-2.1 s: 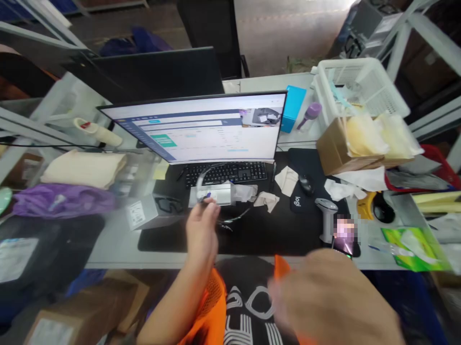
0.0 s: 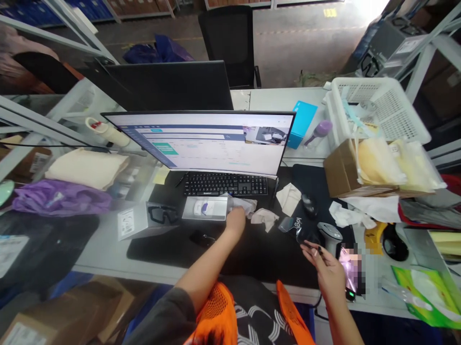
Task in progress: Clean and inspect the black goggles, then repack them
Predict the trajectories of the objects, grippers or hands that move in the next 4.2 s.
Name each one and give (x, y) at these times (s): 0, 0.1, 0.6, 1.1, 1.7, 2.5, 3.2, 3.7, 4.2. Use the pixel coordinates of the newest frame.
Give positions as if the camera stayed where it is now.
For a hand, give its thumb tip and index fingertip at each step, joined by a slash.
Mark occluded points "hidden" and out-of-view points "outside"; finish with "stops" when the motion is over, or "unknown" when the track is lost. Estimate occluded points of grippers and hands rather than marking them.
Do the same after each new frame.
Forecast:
black goggles: (297, 230) (295, 230) (284, 250) (266, 259) (237, 265) (242, 249) (229, 259) (227, 256) (214, 265)
translucent white protective sleeve: (243, 206) (240, 205) (256, 228) (242, 241) (230, 245) (238, 239) (232, 237) (226, 236) (203, 244)
left hand: (248, 215)/(243, 210) (247, 216)/(242, 212) (256, 239)/(256, 249) (251, 262)/(248, 270) (221, 243)/(223, 239) (215, 233)/(221, 233) (227, 244)/(223, 250) (212, 254)/(212, 264) (200, 268)/(196, 275)
right hand: (314, 248)/(310, 245) (309, 250)/(305, 246) (297, 271)/(291, 265) (280, 273)/(272, 268) (255, 274)/(247, 265) (252, 265)/(250, 258) (232, 276)/(232, 267) (237, 277)/(234, 266) (229, 267)/(220, 263)

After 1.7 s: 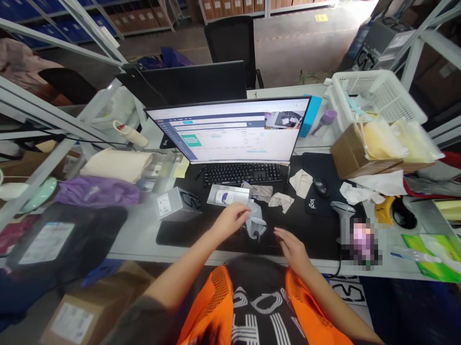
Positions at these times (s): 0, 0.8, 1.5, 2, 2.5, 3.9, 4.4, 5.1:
black goggles: (264, 235) (266, 222) (256, 230) (255, 226) (247, 231) (283, 222) (309, 234) (288, 228)
translucent white protective sleeve: (254, 220) (260, 216) (252, 217) (249, 213) (233, 217) (280, 219) (305, 232) (286, 225)
gray drawstring pouch: (259, 192) (259, 192) (259, 192) (259, 192) (259, 192) (259, 192) (260, 191) (233, 197)
left hand: (249, 215)/(249, 214) (243, 207)/(247, 208) (251, 221)/(247, 226) (242, 224)/(242, 234) (236, 232)/(232, 239) (258, 196)/(259, 198) (256, 188)/(258, 185) (221, 210)/(223, 209)
right hand: (281, 241)/(273, 234) (277, 232)/(274, 230) (261, 241)/(258, 238) (266, 242)/(262, 233) (259, 231)/(251, 229) (294, 228)/(286, 224) (320, 249)/(312, 240) (294, 237)/(292, 233)

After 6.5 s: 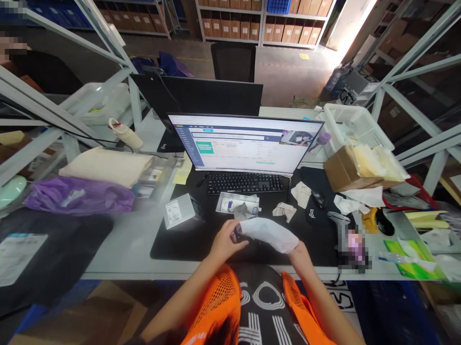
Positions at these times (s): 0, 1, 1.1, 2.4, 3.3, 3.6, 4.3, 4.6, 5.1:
black goggles: (270, 238) (315, 211) (309, 211) (312, 202) (253, 209) (260, 209) (292, 190) (284, 193) (281, 194)
translucent white protective sleeve: (269, 233) (238, 215) (239, 209) (240, 203) stops
white paper strip: hidden (255, 194) (255, 194) (260, 190) (248, 240) (252, 234) (237, 244) (247, 235) (245, 235)
left hand: (244, 242)/(242, 222) (225, 212)/(218, 206) (229, 203)/(223, 191) (265, 187)/(262, 188) (233, 218)/(232, 221) (240, 219)/(238, 221) (240, 224)/(237, 226) (240, 228)/(242, 226) (237, 228)/(236, 231)
right hand: (278, 243)/(276, 233) (337, 229)/(332, 229) (331, 225)/(326, 225) (329, 213)/(324, 214) (272, 219)/(268, 222) (277, 225)/(274, 219) (311, 229)/(313, 223) (302, 233)/(304, 228) (299, 234)/(301, 229)

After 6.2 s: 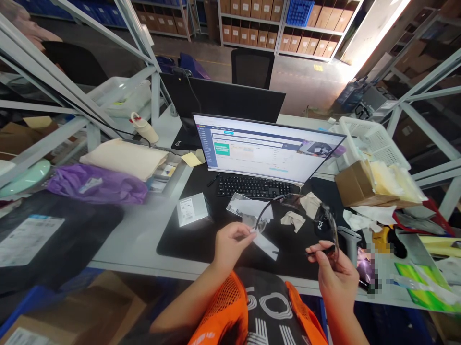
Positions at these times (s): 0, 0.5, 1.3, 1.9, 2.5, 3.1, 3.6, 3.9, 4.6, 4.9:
black goggles: (297, 208) (276, 224) (277, 230) (285, 235) (307, 230) (277, 228) (272, 232) (272, 232) (268, 238) (269, 239)
translucent white protective sleeve: (249, 207) (249, 207) (249, 207) (249, 207) (259, 209) (253, 217) (255, 227) (256, 231) (252, 216) (254, 213)
gray drawstring pouch: (254, 224) (254, 224) (254, 224) (254, 224) hidden hidden (258, 212) hidden hidden hidden
white paper strip: (266, 245) (251, 255) (257, 258) (281, 245) (304, 234) (279, 225) (276, 231) (276, 231) (273, 239) (272, 239)
left hand: (254, 234)/(248, 238) (252, 231)/(245, 223) (256, 235)/(257, 236) (267, 242)/(266, 240) (268, 207)/(264, 212) (261, 223)/(260, 233) (256, 219)/(254, 228) (267, 223)/(262, 221) (248, 237)/(246, 238) (256, 228)/(253, 236)
right hand: (317, 251)/(319, 244) (302, 251)/(297, 246) (296, 251)/(297, 252) (302, 249)/(302, 250) (320, 242)/(317, 242) (293, 235)/(288, 230) (290, 242)/(282, 239) (290, 241)/(281, 237) (281, 247)/(276, 241) (277, 249)/(273, 244)

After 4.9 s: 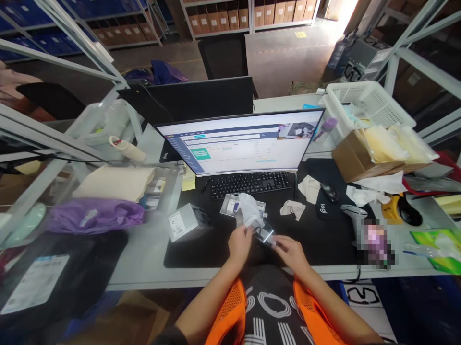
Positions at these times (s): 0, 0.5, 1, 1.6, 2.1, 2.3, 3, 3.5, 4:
black goggles: (265, 236) (260, 232) (252, 241) (254, 235) (248, 233) (246, 245) (283, 237) (268, 233) (266, 231)
translucent white protective sleeve: (250, 211) (235, 221) (228, 237) (232, 228) (240, 230) (238, 241) (283, 234) (267, 231) (267, 228)
white paper strip: (268, 236) (264, 235) (258, 239) (259, 238) hidden hidden hidden hidden hidden
left hand: (251, 226)/(251, 235) (246, 240)/(249, 247) (237, 257)/(235, 265) (242, 248)/(241, 258) (245, 245)/(243, 259) (261, 257)/(254, 268) (241, 233)/(246, 227) (237, 232)/(245, 218) (238, 231)/(246, 222)
right hand: (275, 245)/(270, 240) (274, 243)/(266, 237) (274, 249)/(263, 243) (271, 244)/(263, 239) (264, 241)/(255, 241) (260, 248)/(249, 245) (293, 247)/(290, 245) (278, 240)/(274, 238) (280, 238)/(273, 235)

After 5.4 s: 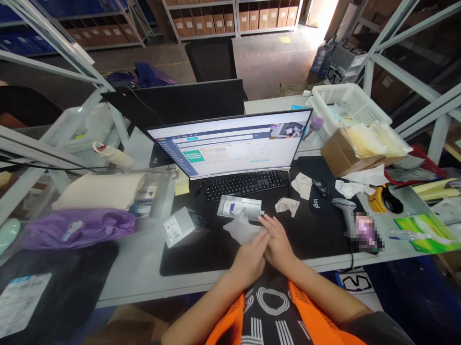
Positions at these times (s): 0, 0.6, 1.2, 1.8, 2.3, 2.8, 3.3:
gray drawstring pouch: (242, 230) (245, 225) (253, 225) (256, 222) (281, 208) (235, 241) (238, 248)
left hand: (257, 253)/(270, 233) (254, 251)/(252, 253) (227, 241)/(226, 255) (243, 231)/(246, 239) (232, 261)/(240, 248) (242, 262)/(242, 260) (238, 262)/(237, 253)
right hand: (265, 239)/(255, 234) (260, 232)/(255, 233) (290, 205)/(288, 209) (263, 227)/(265, 207) (278, 208)/(279, 198) (242, 250)/(238, 235) (239, 254)/(234, 242)

